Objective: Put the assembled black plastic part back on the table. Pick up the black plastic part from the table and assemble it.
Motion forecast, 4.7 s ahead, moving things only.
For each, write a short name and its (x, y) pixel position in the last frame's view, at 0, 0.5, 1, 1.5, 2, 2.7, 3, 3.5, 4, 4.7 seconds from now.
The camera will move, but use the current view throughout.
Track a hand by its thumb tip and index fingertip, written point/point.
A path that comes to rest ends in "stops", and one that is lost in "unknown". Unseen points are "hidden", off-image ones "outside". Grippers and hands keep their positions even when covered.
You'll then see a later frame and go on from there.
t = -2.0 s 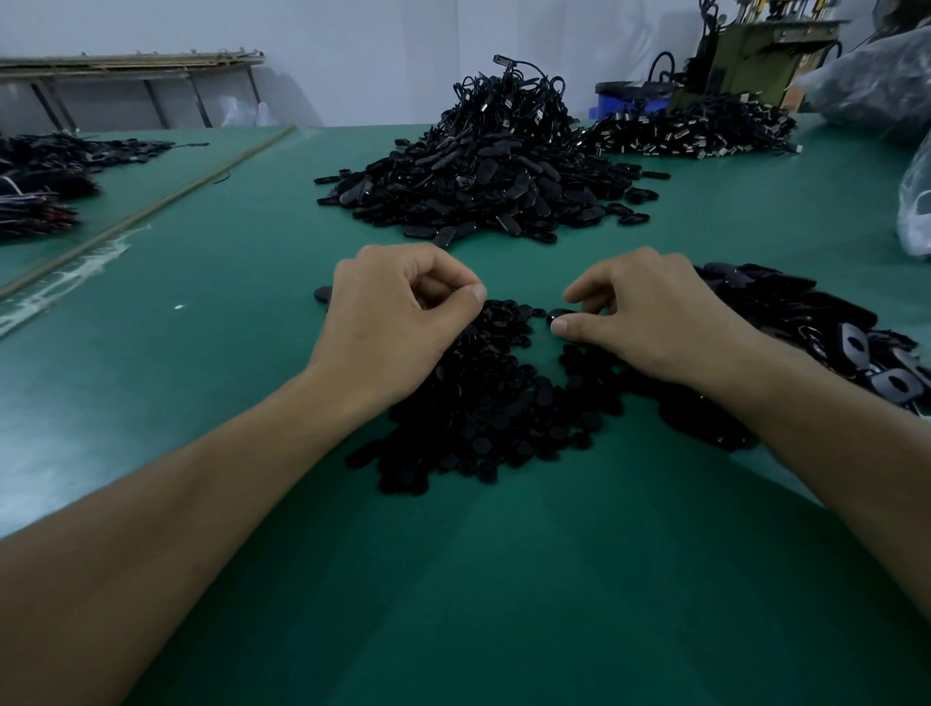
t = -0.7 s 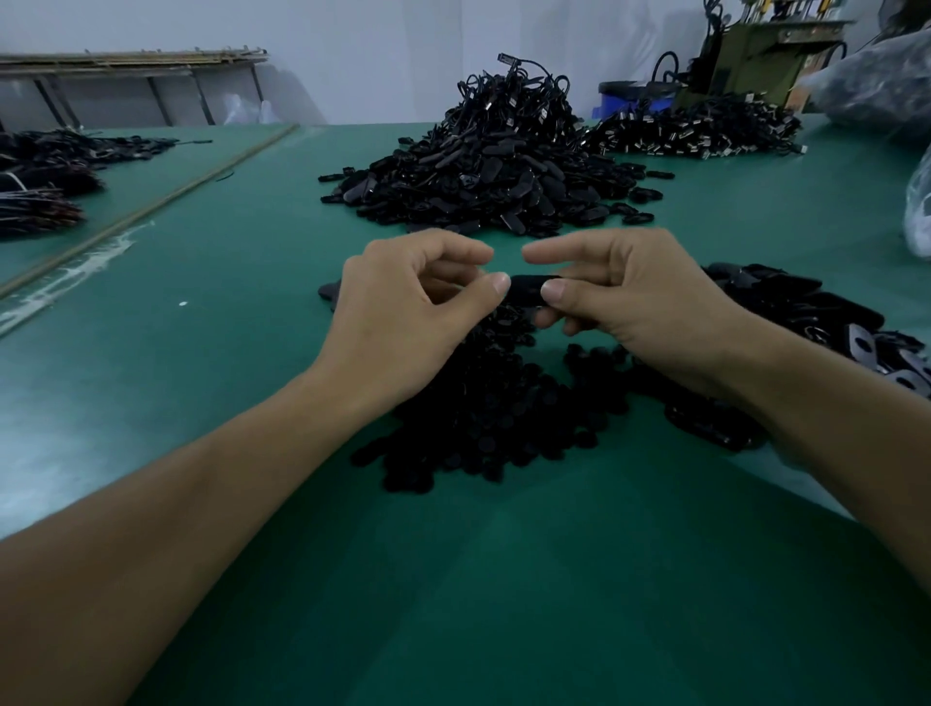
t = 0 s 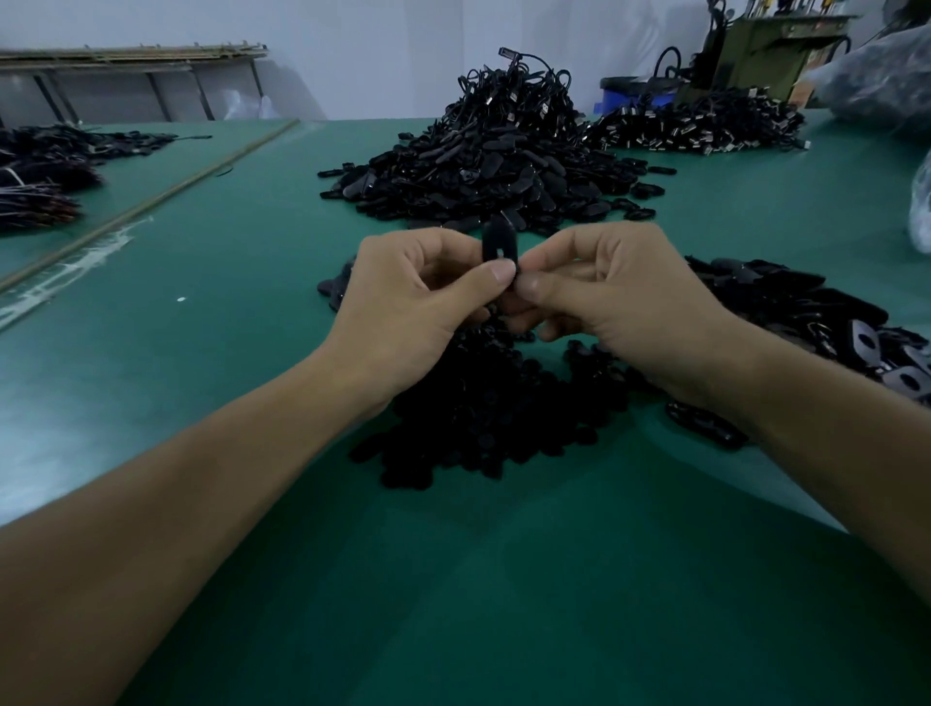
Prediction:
black oval plastic part: (499, 247) (479, 245) (482, 258) (507, 277) (513, 288) (488, 287) (499, 281) (499, 281) (491, 272) (380, 262)
left hand: (507, 268)/(510, 270) (468, 266)/(491, 228) (471, 268)/(487, 250) (500, 288)/(508, 260) (508, 305)/(526, 272) (494, 290)/(500, 263) (506, 299)/(497, 264) (504, 301)/(497, 276) (481, 280)/(481, 255) (387, 261)/(376, 242)
right hand: (518, 286)/(511, 284) (526, 324)/(518, 329) (542, 297)/(520, 306) (520, 276)/(547, 258) (521, 288)/(558, 274) (507, 288)/(504, 263) (518, 286)/(512, 277) (514, 284)/(512, 283) (539, 260)/(507, 251) (583, 300)/(575, 300)

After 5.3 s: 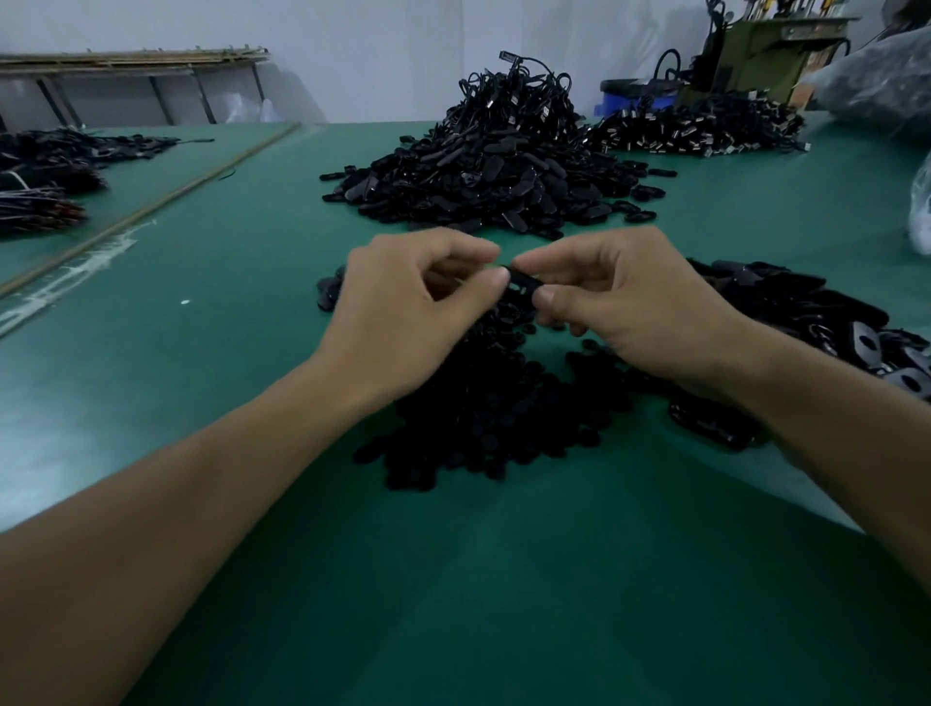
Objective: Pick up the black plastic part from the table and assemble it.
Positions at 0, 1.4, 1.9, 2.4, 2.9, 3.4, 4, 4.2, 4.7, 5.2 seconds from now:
black oval plastic part: (522, 285) (484, 250) (491, 268) (506, 277) (508, 284) (494, 297) (503, 287) (505, 289) (506, 288) (397, 236)
small black round insert: hidden (526, 330) (524, 292) hidden hidden hidden hidden hidden hidden hidden
left hand: (493, 274)/(497, 253) (476, 266)/(482, 228) (481, 285)/(482, 240) (500, 295)/(513, 258) (511, 302)/(528, 266) (506, 304)/(527, 280) (508, 302)/(512, 273) (509, 305)/(513, 279) (509, 303)/(508, 283) (390, 242)/(390, 198)
right hand: (536, 296)/(508, 271) (527, 318)/(528, 331) (533, 295)/(514, 283) (532, 280)/(524, 277) (527, 282)/(518, 279) (520, 290)/(517, 283) (522, 298)/(519, 284) (521, 297)/(524, 288) (519, 293)/(523, 294) (596, 303)/(614, 309)

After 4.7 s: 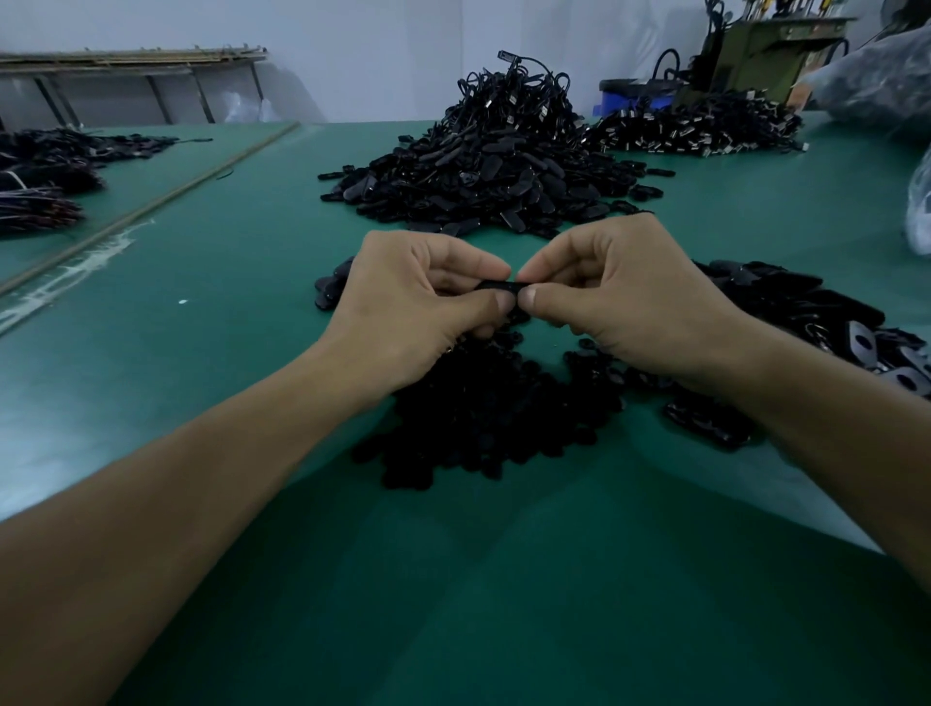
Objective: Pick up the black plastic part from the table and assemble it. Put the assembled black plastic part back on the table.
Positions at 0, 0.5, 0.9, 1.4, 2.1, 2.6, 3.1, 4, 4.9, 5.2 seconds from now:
black oval plastic part: (503, 288) (395, 236) (377, 261) hidden hidden hidden hidden hidden hidden hidden
black oval plastic part: hidden hidden (601, 297) (591, 289) (517, 285) (514, 267) (514, 268) (464, 254) (501, 270) (493, 272)
small black round insert: hidden (556, 319) (556, 319) (556, 319) (556, 319) hidden hidden hidden (533, 264) (544, 262)
left hand: (506, 303)/(505, 284) (388, 242)/(387, 198) (383, 257)/(370, 241) (414, 241)/(425, 241) (505, 301)/(519, 267) (506, 269)/(506, 241) (488, 256)/(501, 251) (479, 255)/(458, 194) (492, 284)/(494, 262) (484, 283)/(488, 260)
right hand: (516, 293)/(520, 294) (593, 303)/(611, 309) (623, 291)/(578, 286) (603, 254)/(567, 245) (532, 263)/(513, 258) (522, 285)/(521, 249) (531, 261)/(522, 250) (545, 310)/(548, 320) (532, 276)/(531, 253) (544, 265)/(525, 254)

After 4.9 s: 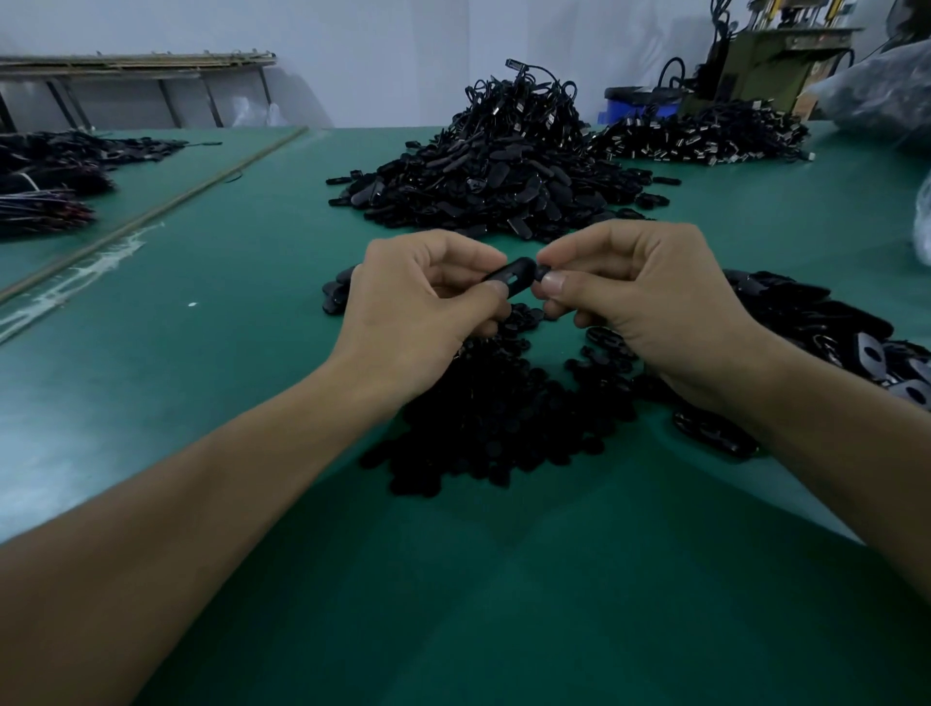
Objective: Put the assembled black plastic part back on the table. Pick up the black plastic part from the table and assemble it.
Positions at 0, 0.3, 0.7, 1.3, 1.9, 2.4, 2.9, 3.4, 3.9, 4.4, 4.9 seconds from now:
black oval plastic part: (509, 277) (501, 278) (513, 283) (519, 286) (502, 288) (509, 287) (508, 290) (412, 241) (361, 265) hidden hidden
black oval plastic part: hidden hidden hidden hidden hidden hidden hidden (610, 313) (596, 285) (534, 296) (506, 279)
left hand: (500, 291)/(503, 269) (492, 290)/(497, 267) (510, 291)/(520, 262) (519, 292)/(534, 264) (510, 295)/(518, 265) (515, 302)/(513, 276) (510, 302)/(510, 283) (405, 250)/(404, 220) (388, 260)/(367, 232) (511, 282)/(519, 270) (487, 278)/(495, 261)
right hand: (540, 283)/(540, 260) (553, 273)/(534, 262) (535, 275)/(522, 273) (535, 277)/(561, 273) (519, 288)/(520, 273) (524, 297)/(520, 284) (517, 300)/(514, 293) (597, 305)/(593, 283) (610, 277)/(588, 267) (541, 300)/(529, 273) (550, 289)/(535, 272)

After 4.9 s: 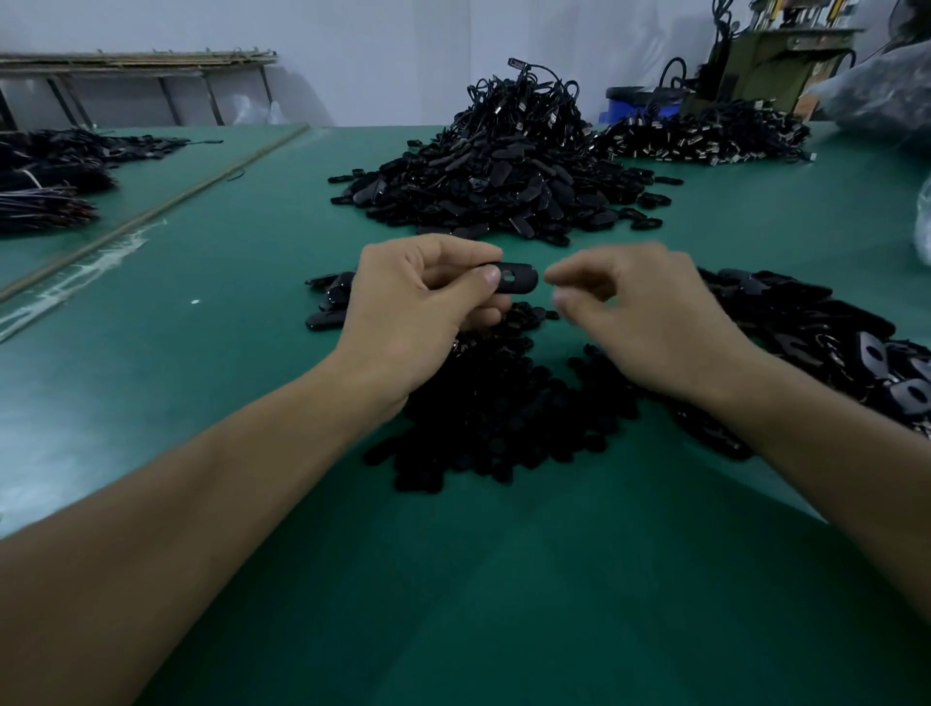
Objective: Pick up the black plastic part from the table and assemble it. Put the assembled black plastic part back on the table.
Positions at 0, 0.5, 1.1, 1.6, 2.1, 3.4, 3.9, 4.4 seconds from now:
black oval plastic part: (509, 278) (488, 274) (491, 277) (506, 276) (518, 270) (510, 287) (504, 290) (375, 251)
left hand: (490, 276)/(498, 260) (471, 272)/(475, 256) (476, 275)/(480, 260) (492, 283)/(493, 262) (514, 286)/(517, 261) (515, 301)/(514, 278) (503, 300)/(503, 282) (385, 242)/(366, 222)
right hand: (552, 288)/(537, 271) (543, 317)/(545, 330) (544, 287)/(527, 281) (539, 275)/(538, 266) (532, 283)/(540, 273) (525, 290)/(527, 283) (531, 285)/(518, 282) (625, 315)/(602, 311)

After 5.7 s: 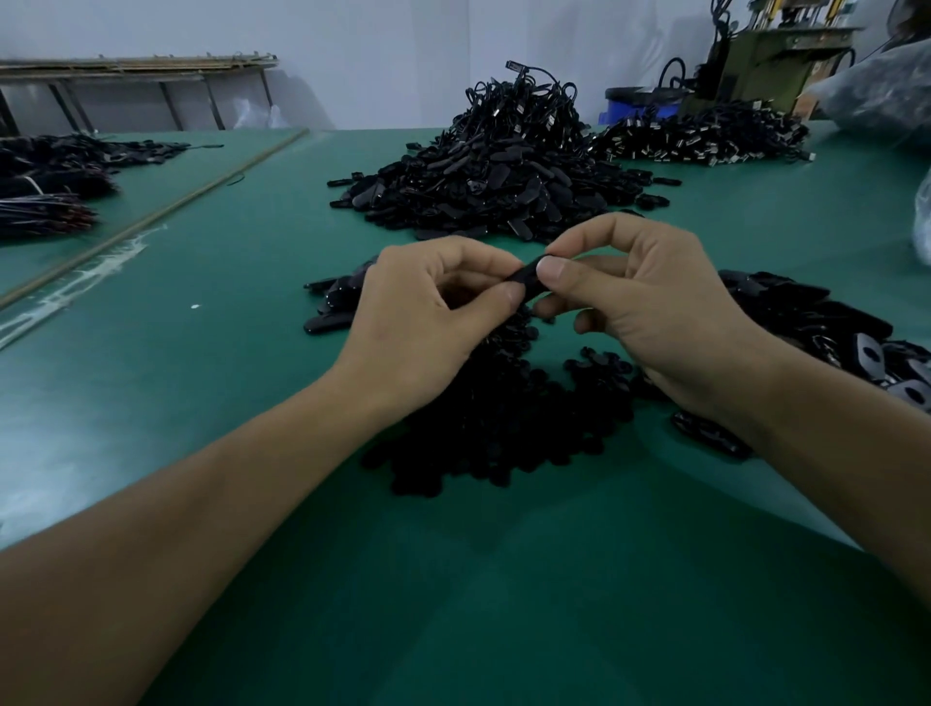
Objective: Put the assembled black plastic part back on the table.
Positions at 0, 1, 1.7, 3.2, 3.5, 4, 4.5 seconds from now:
black oval plastic part: (529, 278) (488, 279) (489, 282) (500, 275) (497, 276) (511, 285) (508, 291)
small black round insert: hidden (564, 312) (549, 292) hidden hidden hidden hidden
left hand: (516, 290)/(519, 271) (471, 283)/(474, 258) (476, 289)/(478, 267) (508, 283)/(511, 258) (513, 288)/(504, 256) (518, 302)/(507, 271) (508, 307)/(500, 285)
right hand: (537, 266)/(552, 259) (566, 289)/(563, 312) (547, 294)/(538, 289) (519, 281)/(506, 262) (519, 282)/(509, 271) (523, 287)/(528, 287) (527, 296)/(523, 292)

